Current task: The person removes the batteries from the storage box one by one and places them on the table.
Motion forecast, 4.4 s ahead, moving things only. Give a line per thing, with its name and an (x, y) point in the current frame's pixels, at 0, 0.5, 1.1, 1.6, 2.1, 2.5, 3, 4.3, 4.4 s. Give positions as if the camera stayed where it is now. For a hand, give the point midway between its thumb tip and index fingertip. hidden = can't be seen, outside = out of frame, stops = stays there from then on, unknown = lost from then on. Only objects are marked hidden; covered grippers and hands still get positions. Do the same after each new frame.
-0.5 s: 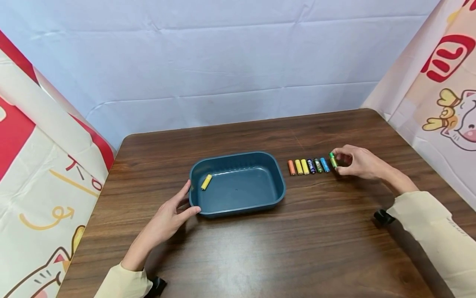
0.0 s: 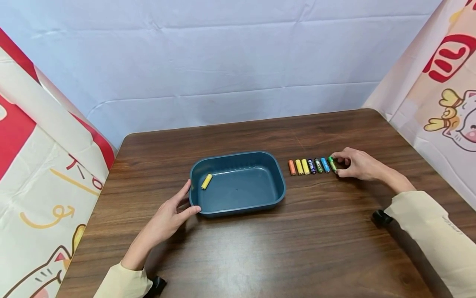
right hand: (339, 164) (339, 164) (339, 164) (332, 149) (280, 148) (243, 162) (220, 177) (208, 185) (208, 185)

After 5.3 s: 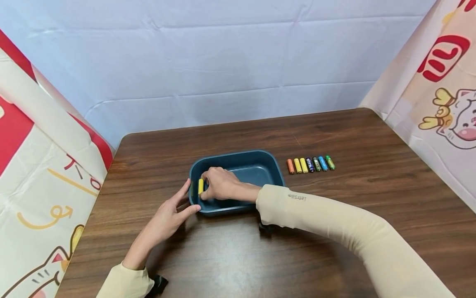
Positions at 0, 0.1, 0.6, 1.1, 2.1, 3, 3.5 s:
yellow battery: (201, 186) (201, 186) (211, 180) (239, 166) (327, 145) (337, 162) (336, 162)
right hand: (207, 190) (208, 191) (218, 183) (244, 170) (332, 148) (342, 162) (342, 162)

